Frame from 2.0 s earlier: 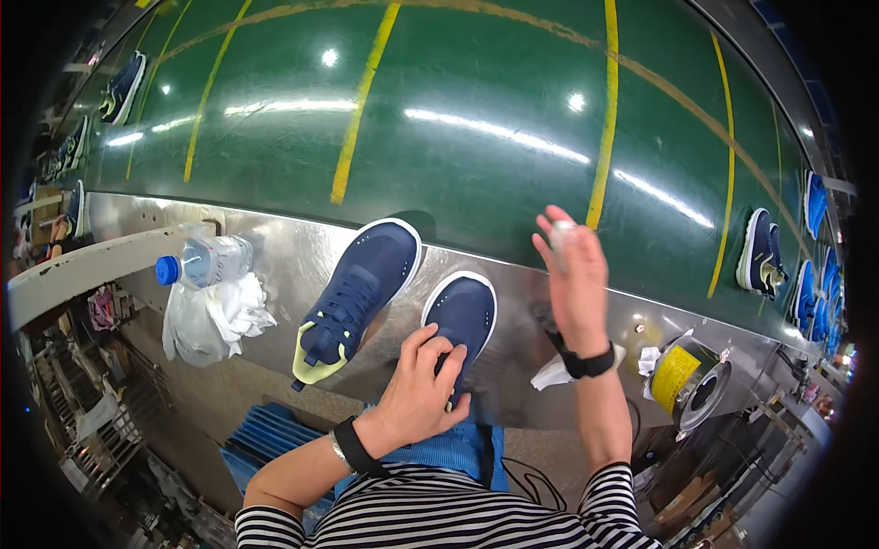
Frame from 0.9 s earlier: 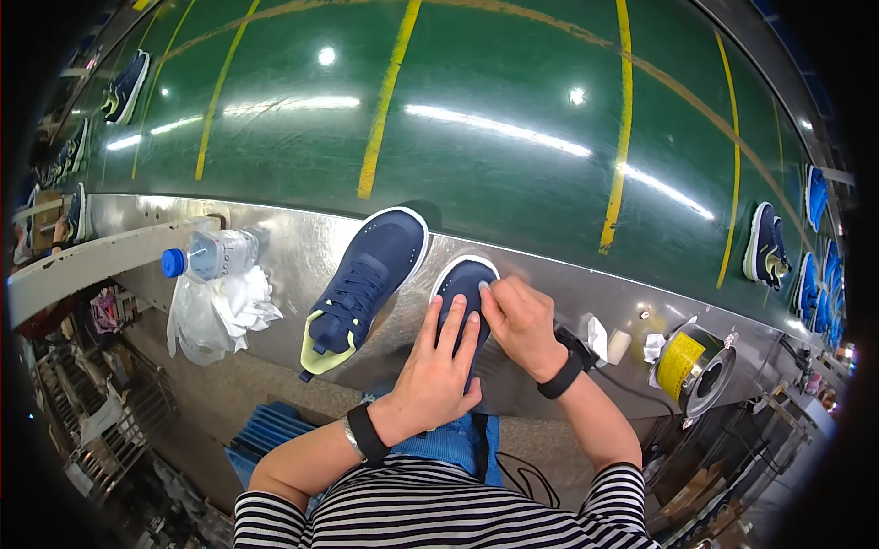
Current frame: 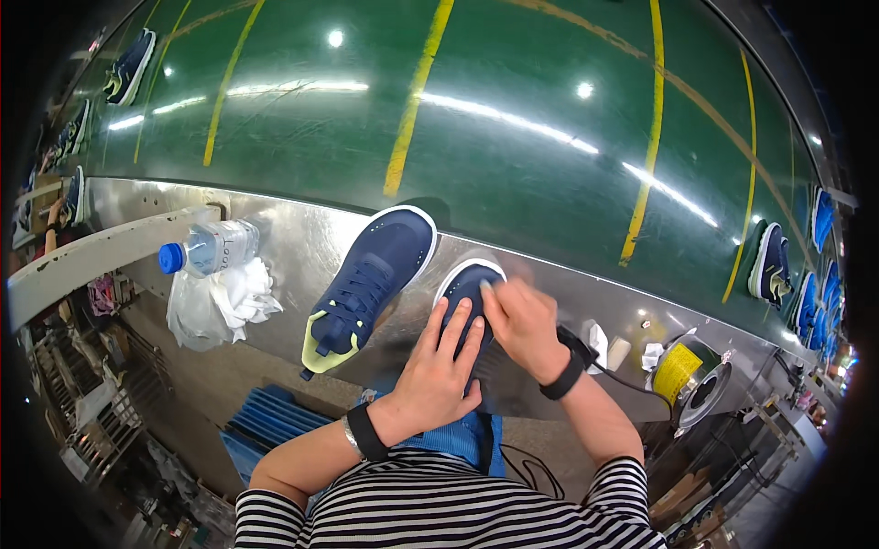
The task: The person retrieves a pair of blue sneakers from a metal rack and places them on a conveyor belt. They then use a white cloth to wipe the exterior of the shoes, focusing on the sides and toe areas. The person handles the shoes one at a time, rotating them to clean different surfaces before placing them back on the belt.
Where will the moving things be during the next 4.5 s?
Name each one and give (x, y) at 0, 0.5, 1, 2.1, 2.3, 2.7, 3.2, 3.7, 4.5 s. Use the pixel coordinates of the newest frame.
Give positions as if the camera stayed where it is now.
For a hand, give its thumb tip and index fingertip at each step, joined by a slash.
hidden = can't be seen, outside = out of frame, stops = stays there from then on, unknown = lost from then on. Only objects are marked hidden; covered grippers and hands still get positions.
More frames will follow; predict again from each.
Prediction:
small whitish rubber eraser: (486, 287) (487, 290) (482, 229) (472, 298) (471, 284) (476, 297) (553, 218) (478, 295) (608, 305)
small white wiping cloth: (595, 346) (595, 346) (595, 346) (595, 346) (595, 346) (595, 346) (595, 346) (595, 346) (573, 359)
right hand: (485, 293)/(500, 304) (483, 291)/(501, 305) (491, 236)/(496, 242) (480, 302)/(491, 305) (482, 295)/(493, 297) (483, 296)/(500, 304) (545, 236)/(530, 233) (505, 265)/(489, 266) (592, 351)/(599, 344)

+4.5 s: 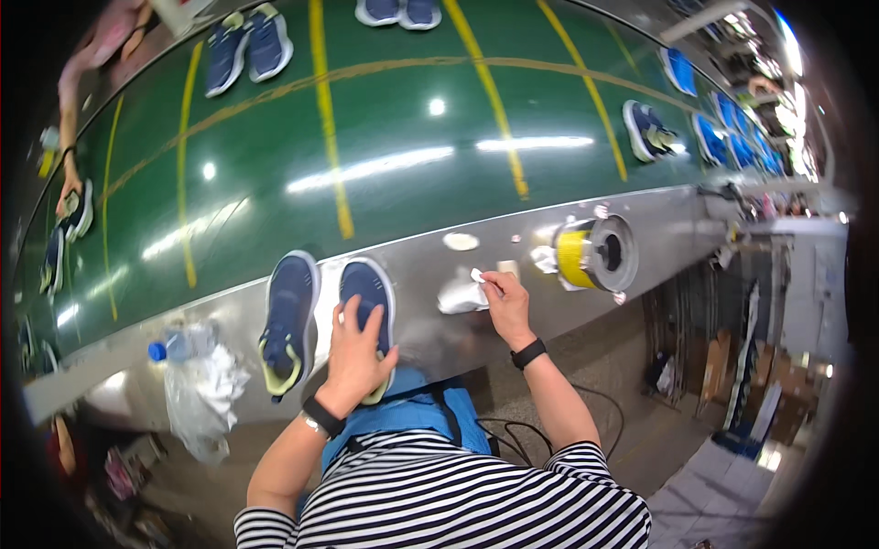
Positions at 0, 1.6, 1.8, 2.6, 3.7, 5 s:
small white wiping cloth: (463, 294) (367, 283) (357, 273) (353, 296) (366, 280) (375, 294)
right hand: (488, 285)/(489, 276) (383, 282)/(378, 278) (372, 275)/(369, 272) (365, 287)/(361, 284) (378, 281)/(371, 277) (385, 293)/(382, 290)

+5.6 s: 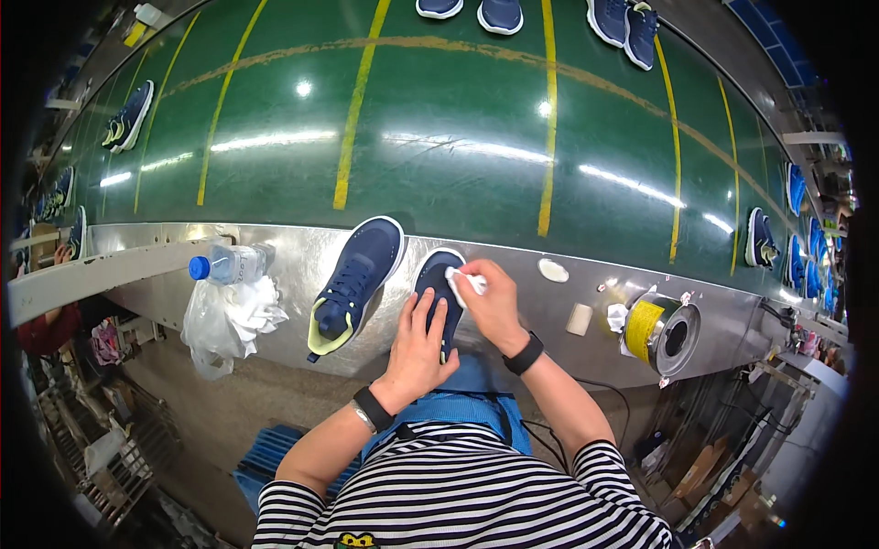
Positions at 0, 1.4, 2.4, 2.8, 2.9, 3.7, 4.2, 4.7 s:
small whitish rubber eraser: (554, 270) (554, 270) (555, 274) (512, 252) (460, 238) (395, 236) (380, 229) (395, 235)
small white wiping cloth: (463, 284) (458, 289) (495, 329) stops
left hand: (452, 352)/(442, 301) (455, 351)/(446, 301) (449, 354)/(442, 303) (395, 308)/(375, 256) (387, 302)/(372, 248) (384, 288)/(383, 246) stops
right hand: (458, 278)/(463, 275) (451, 269)/(463, 273) (554, 288)/(564, 274) (511, 260)/(514, 259) (463, 247)/(467, 246) (400, 241)/(412, 239) (389, 236)/(404, 234) (399, 240)/(410, 238)

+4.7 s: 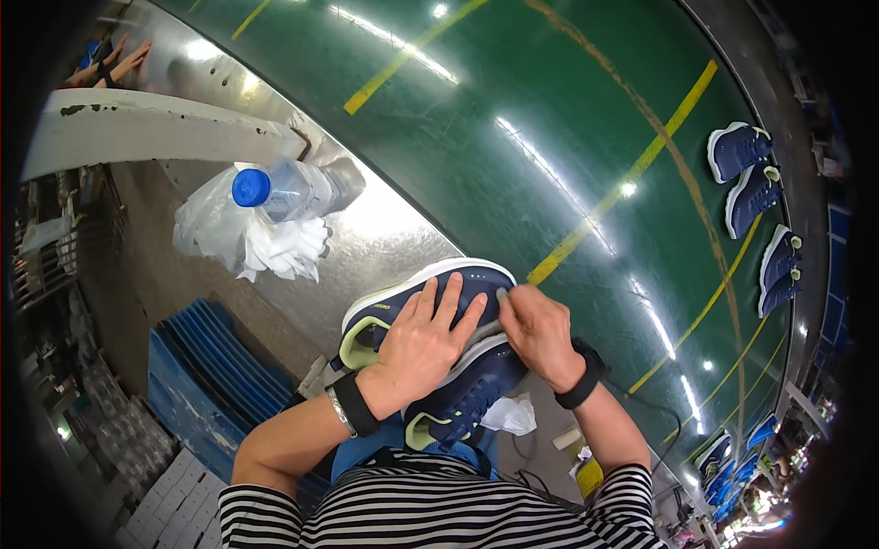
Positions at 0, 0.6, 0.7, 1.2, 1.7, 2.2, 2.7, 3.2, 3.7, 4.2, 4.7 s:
small whitish rubber eraser: (503, 295) (501, 297) (494, 280) (494, 282) (535, 270) (499, 289) (515, 304) (503, 277) (497, 297) (503, 273) (488, 272)
left hand: (450, 334)/(483, 298) (454, 333)/(480, 294) (453, 332)/(482, 293) (453, 334)/(480, 297) (451, 330)/(479, 293) (452, 328)/(479, 292) (451, 323)/(477, 285) (454, 322)/(476, 282) (456, 321)/(475, 281) stops
right hand: (499, 298)/(512, 305) (500, 300)/(512, 306) (494, 288)/(506, 294) (498, 295)/(511, 302) (530, 275)/(533, 278) (496, 298)/(508, 302) (518, 300)/(523, 309) (501, 281)/(512, 296) (499, 294)/(510, 308) (503, 277)/(512, 292) (490, 269)/(503, 281)

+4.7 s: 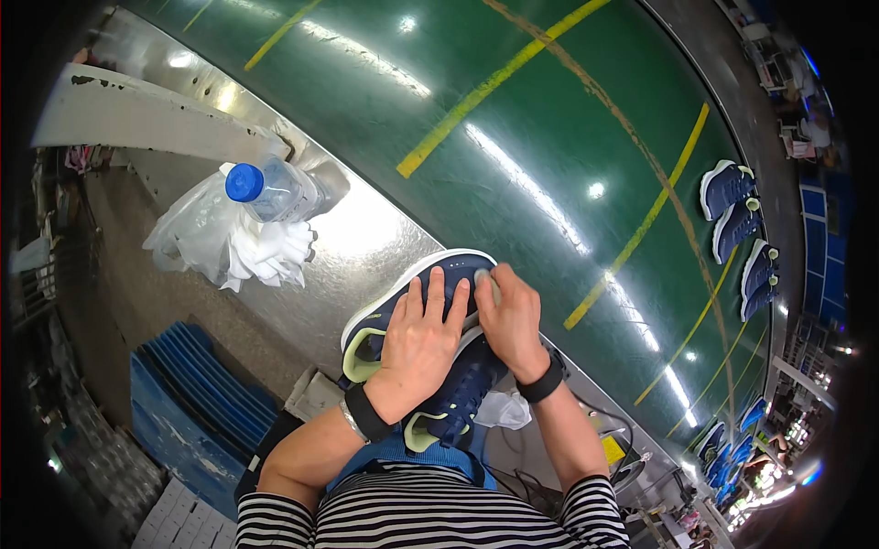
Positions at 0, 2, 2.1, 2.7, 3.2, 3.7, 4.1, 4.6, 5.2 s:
small whitish rubber eraser: (482, 279) (458, 270) (468, 271) (472, 275) (459, 274) (470, 272) stops
right hand: (481, 274)/(493, 285) (480, 281)/(478, 274) (483, 285)/(479, 274) (493, 291)/(484, 279) (487, 293)/(478, 281) (478, 277)/(481, 269) (469, 281)/(474, 272) (476, 283)/(480, 274) (479, 284)/(481, 274)

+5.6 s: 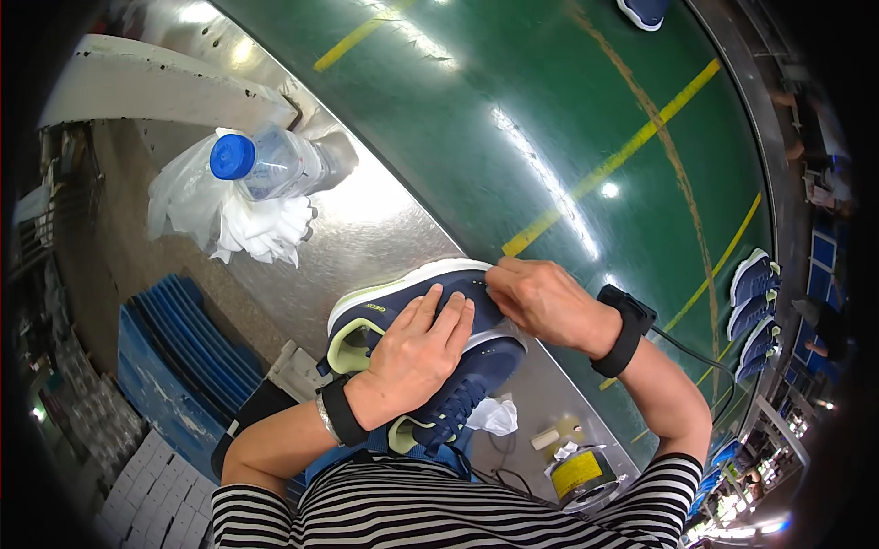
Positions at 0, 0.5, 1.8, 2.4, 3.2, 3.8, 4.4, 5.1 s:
navy sneaker with lime lining: (411, 310) (414, 309) (425, 306) (427, 300) (421, 299) (421, 297) (426, 294) (435, 293)
small whitish rubber eraser: (486, 283) (467, 278) (525, 276) (498, 282) (496, 272) (497, 275) (554, 263) (552, 394)
left hand: (453, 338)/(467, 305) (454, 337)/(468, 305) (445, 343)/(457, 317) (454, 325)/(485, 298) (460, 327)/(484, 297) (461, 327)/(484, 298) (454, 321)/(457, 302) (433, 309)/(484, 285)
right hand: (493, 297)/(498, 288) (478, 291)/(482, 282) (558, 274)/(555, 253) (498, 288)/(507, 291) (497, 273)/(509, 280) (495, 276)/(506, 280) (536, 276)/(512, 268) (546, 396)/(559, 394)

